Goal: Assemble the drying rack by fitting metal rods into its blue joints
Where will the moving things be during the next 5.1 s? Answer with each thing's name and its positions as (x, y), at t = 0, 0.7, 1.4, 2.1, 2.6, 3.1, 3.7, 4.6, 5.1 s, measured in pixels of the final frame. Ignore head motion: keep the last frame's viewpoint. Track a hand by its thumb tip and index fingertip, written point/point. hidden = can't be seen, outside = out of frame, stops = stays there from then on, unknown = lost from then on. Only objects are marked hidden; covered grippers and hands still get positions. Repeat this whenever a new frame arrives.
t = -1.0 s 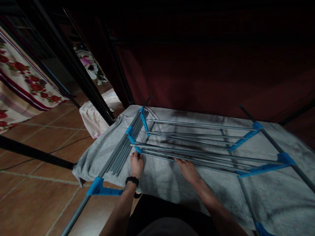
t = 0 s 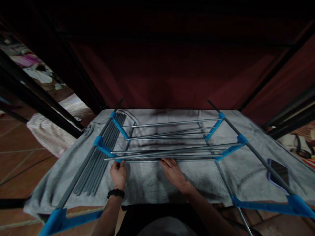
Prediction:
metal drying rack with blue joints: (167, 146) (173, 147) (173, 145) (174, 146) (174, 145) (174, 146) (175, 146) (170, 146) (169, 146)
right hand: (165, 168)/(158, 162) (161, 161)/(153, 156) (163, 161)/(154, 157) (164, 161)/(154, 156) (163, 161)/(153, 156) (162, 160)/(153, 155) (160, 160)/(153, 156) (160, 161)/(154, 156) (211, 171)/(209, 163)

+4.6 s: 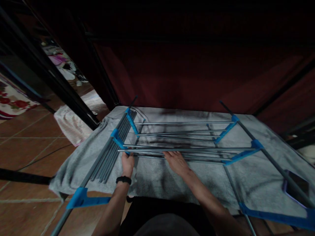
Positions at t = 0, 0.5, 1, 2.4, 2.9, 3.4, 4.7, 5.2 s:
metal drying rack with blue joints: (178, 144) (177, 144) (174, 143) (171, 143) (174, 143) stops
left hand: (134, 152)/(132, 151) (134, 157)/(130, 154) (133, 156)/(133, 155) (130, 155)/(130, 156) (131, 155)/(130, 154) (131, 155)/(131, 153) (126, 156)/(127, 151) unknown
right hand: (168, 158)/(162, 152) (218, 174)/(217, 165) (226, 166)/(224, 161) (225, 168)/(223, 164) (226, 168)/(223, 164) (226, 171)/(229, 168) (165, 140)/(164, 143) unknown

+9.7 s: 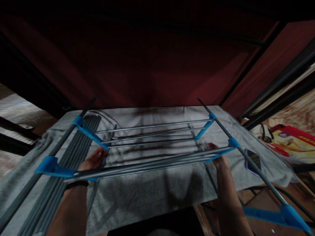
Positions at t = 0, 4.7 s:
left hand: (102, 155)/(103, 147) (83, 180)/(82, 179)
right hand: (213, 146)/(211, 146) (215, 160)/(215, 156)

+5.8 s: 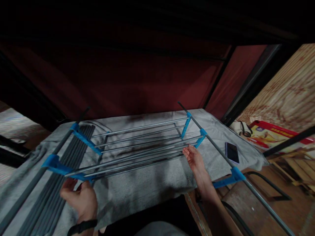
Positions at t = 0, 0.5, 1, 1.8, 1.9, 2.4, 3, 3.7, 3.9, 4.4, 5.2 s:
right hand: (189, 146)/(191, 147) (190, 147)/(190, 148) (197, 157)/(198, 154) (191, 158)/(192, 156) (191, 158)/(192, 156) (191, 156)/(192, 156) (200, 149)/(204, 139) unknown

